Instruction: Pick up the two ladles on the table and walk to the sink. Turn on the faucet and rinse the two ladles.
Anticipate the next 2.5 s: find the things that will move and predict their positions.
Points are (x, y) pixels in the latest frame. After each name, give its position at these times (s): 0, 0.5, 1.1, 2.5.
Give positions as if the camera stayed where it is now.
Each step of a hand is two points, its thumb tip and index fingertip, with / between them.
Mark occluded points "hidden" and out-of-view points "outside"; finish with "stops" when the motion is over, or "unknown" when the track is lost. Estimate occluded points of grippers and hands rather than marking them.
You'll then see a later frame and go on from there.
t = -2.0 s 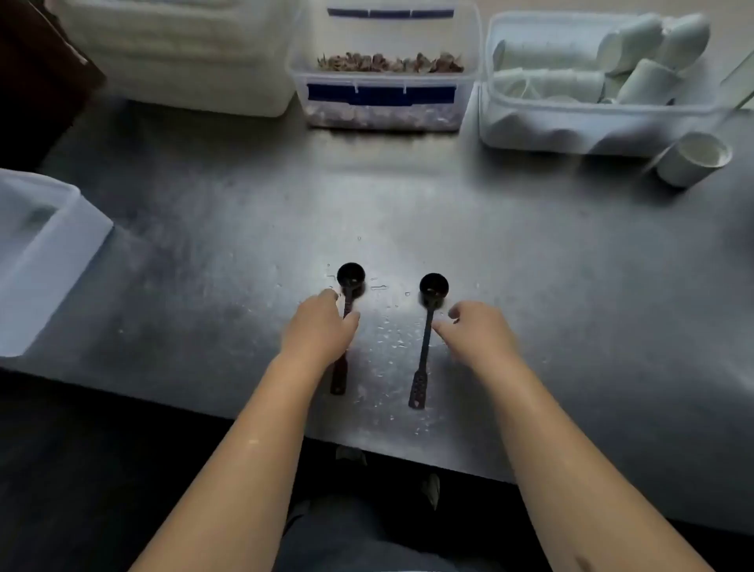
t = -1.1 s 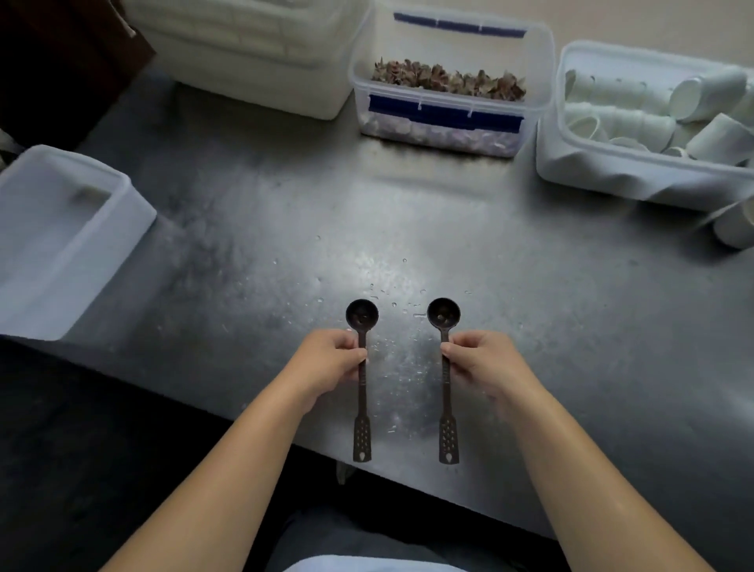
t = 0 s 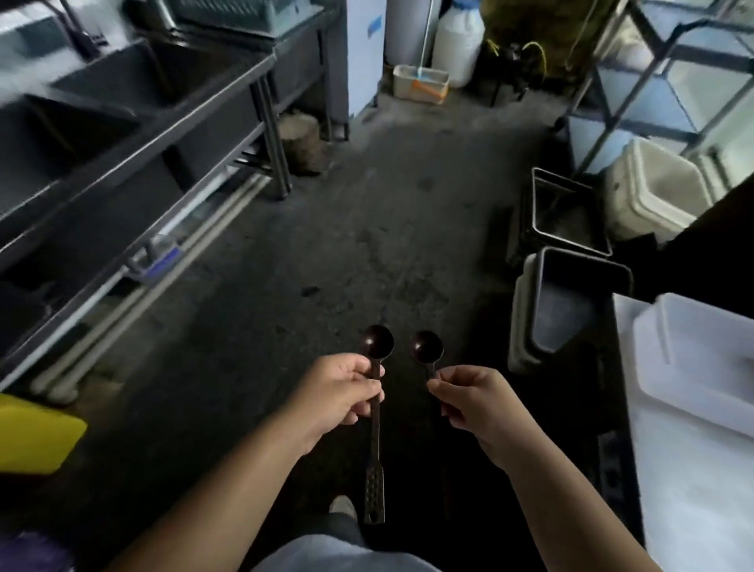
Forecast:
dark brown long-handled ladle: (376, 419) (276, 248) (200, 155) (69, 213)
dark brown long-handled ladle: (438, 419) (307, 223) (218, 115) (72, 173)
left hand: (374, 385)/(384, 377) (267, 226)/(272, 219) (182, 135)/(186, 135) (63, 218)/(58, 213)
right hand: (426, 383)/(427, 394) (298, 217)/(300, 223) (206, 125)/(205, 124) (92, 190)/(88, 184)

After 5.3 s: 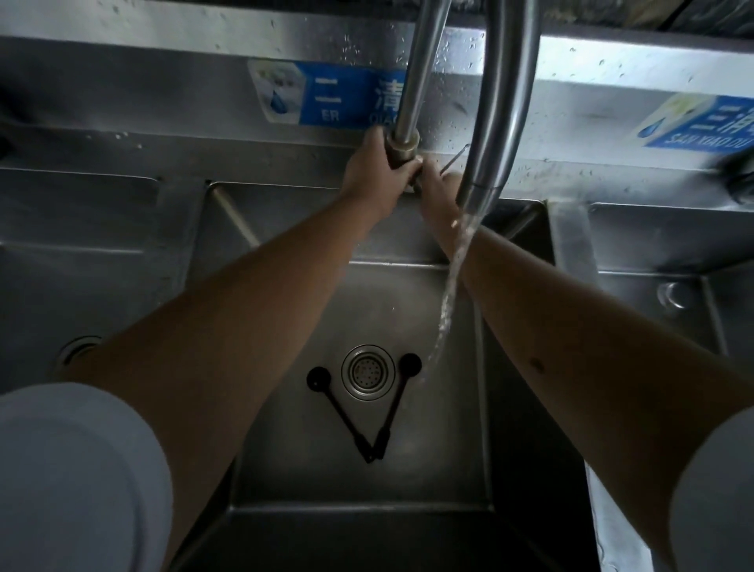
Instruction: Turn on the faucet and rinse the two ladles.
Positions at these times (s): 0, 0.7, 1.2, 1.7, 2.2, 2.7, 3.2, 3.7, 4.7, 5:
dark brown long-handled ladle: (395, 406) (397, 397) (401, 445) (419, 464) (429, 466) (437, 454) (439, 363) (441, 323) (438, 441) (436, 384)
left hand: (414, 165)/(394, 141) (393, 409)/(399, 399) (396, 398)/(400, 395) (410, 400)/(410, 397) (412, 400)/(417, 392) (424, 387)/(442, 398) (424, 310)/(439, 309) (421, 264)/(430, 247) (423, 393)/(436, 393) (427, 354)/(443, 359)
right hand: (433, 174)/(421, 187) (392, 393)/(401, 397) (393, 418)/(386, 423) (409, 445)/(396, 444) (415, 444)/(400, 449) (424, 426)/(405, 423) (416, 335)/(396, 328) (409, 317)/(405, 322) (429, 425)/(411, 428) (423, 369)/(403, 366)

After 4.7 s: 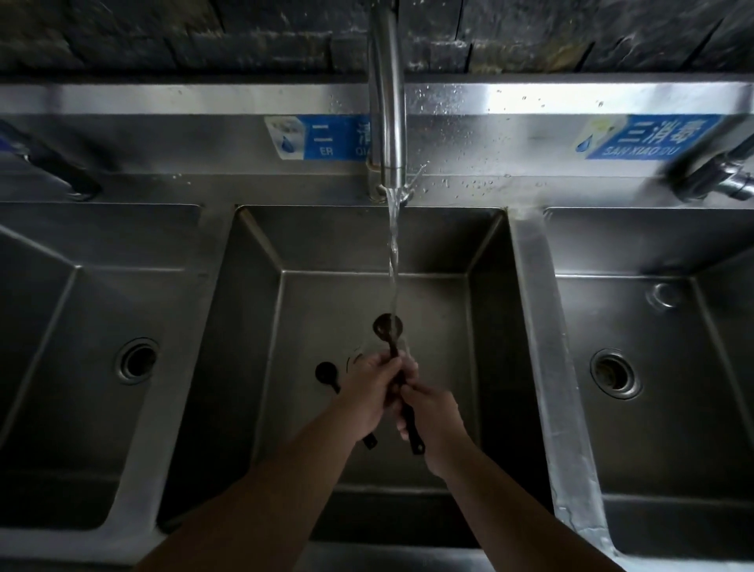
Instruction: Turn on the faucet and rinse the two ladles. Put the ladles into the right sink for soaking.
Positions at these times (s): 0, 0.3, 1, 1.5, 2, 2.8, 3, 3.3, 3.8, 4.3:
dark brown long-handled ladle: (401, 384) (394, 332) (400, 319) (407, 415) (416, 438) (597, 416) (683, 421) (652, 442) (603, 441) (612, 437)
left hand: (400, 361)/(411, 361) (400, 326)/(412, 330) (405, 313)/(412, 309) (410, 404)/(410, 404) (417, 426)/(429, 422) (597, 414)/(595, 400) (687, 417)/(686, 404) (659, 439)/(668, 437) (612, 445)/(608, 441) (637, 394)/(611, 377)
right hand: (404, 387)/(389, 389) (397, 339)/(382, 337) (400, 322)/(384, 329) (411, 419)/(391, 426) (405, 442)/(412, 439) (639, 375)/(622, 378) (714, 372)/(704, 368) (678, 408)/(671, 415) (638, 436)/(632, 439) (646, 397)/(651, 392)

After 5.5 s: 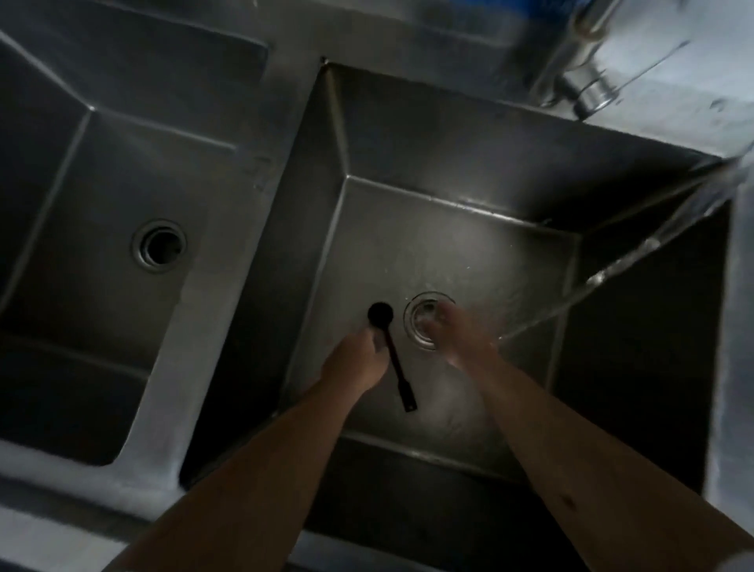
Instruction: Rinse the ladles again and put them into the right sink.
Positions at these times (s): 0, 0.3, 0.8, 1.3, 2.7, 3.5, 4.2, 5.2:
dark brown long-handled ladle: (395, 357) (391, 357) (419, 386) (499, 424) (532, 342) (568, 249) (516, 435) (630, 188)
left hand: (386, 346)/(373, 337) (382, 338)/(374, 340) (414, 335)/(423, 320) (499, 356)/(509, 354) (541, 312)/(554, 318) (586, 212)/(596, 220) (505, 352)/(524, 347) (610, 170)/(645, 170)
right hand: (423, 323)/(428, 321) (386, 357)/(389, 357) (420, 377)/(408, 367) (499, 407)/(488, 413) (530, 324)/(509, 317) (559, 246)/(547, 239) (511, 437)/(499, 419) (603, 198)/(609, 181)

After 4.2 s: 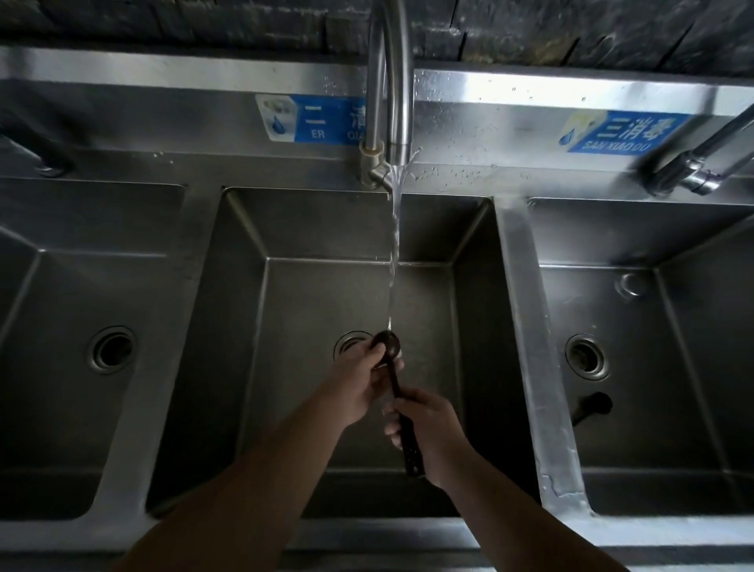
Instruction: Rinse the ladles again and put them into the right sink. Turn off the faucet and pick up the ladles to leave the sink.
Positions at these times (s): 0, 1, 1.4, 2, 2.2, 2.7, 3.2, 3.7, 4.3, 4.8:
dark brown long-handled ladle: (401, 403) (384, 229) (406, 350) (448, 420) (473, 408) (621, 386) (570, 397) (548, 394) (559, 385) (559, 385)
left hand: (385, 349)/(395, 341) (380, 222)/(396, 219) (411, 332)/(410, 327) (442, 398)/(451, 387) (473, 386)/(474, 375) (617, 373)/(606, 363) (570, 392)/(570, 387) (548, 389)/(544, 386) (629, 346)/(608, 316) (466, 341)/(429, 301)
right hand: (393, 402)/(384, 394) (376, 237)/(368, 229) (398, 349)/(386, 349) (437, 419)/(436, 413) (468, 407)/(462, 410) (619, 391)/(612, 385) (573, 397)/(566, 400) (552, 394)/(548, 401) (619, 376)/(613, 360) (478, 371)/(481, 313)

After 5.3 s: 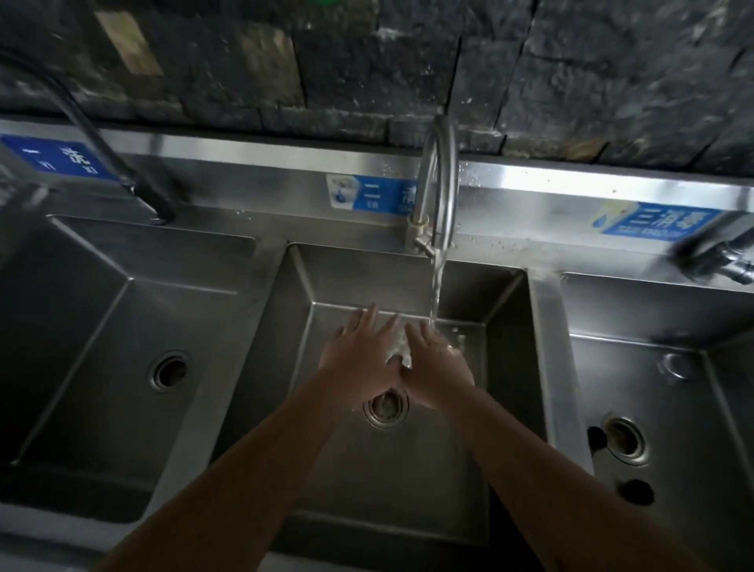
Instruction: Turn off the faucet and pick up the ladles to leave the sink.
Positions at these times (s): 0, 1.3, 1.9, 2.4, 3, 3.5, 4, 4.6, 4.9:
dark brown long-handled ladle: (595, 445) (595, 445) (595, 445) (595, 445) (595, 445) (595, 445) (595, 445) (595, 445) (588, 471)
dark brown long-handled ladle: (630, 498) (630, 498) (630, 498) (630, 498) (630, 498) (630, 498) (630, 498) (630, 498) (612, 510)
left hand: (400, 355)/(398, 309) (401, 253)/(430, 216) (414, 278)/(424, 232) (422, 392)/(412, 336) outside/(478, 460) outside/(583, 501) outside/(673, 507) (613, 483)/(592, 471) (592, 470)/(577, 460)
right hand: (395, 360)/(404, 328) (437, 268)/(432, 200) (451, 286)/(436, 233) (422, 405)/(438, 343) outside/(538, 474) outside/(659, 531) outside/(693, 559) (624, 505)/(616, 514) (614, 503)/(612, 508)

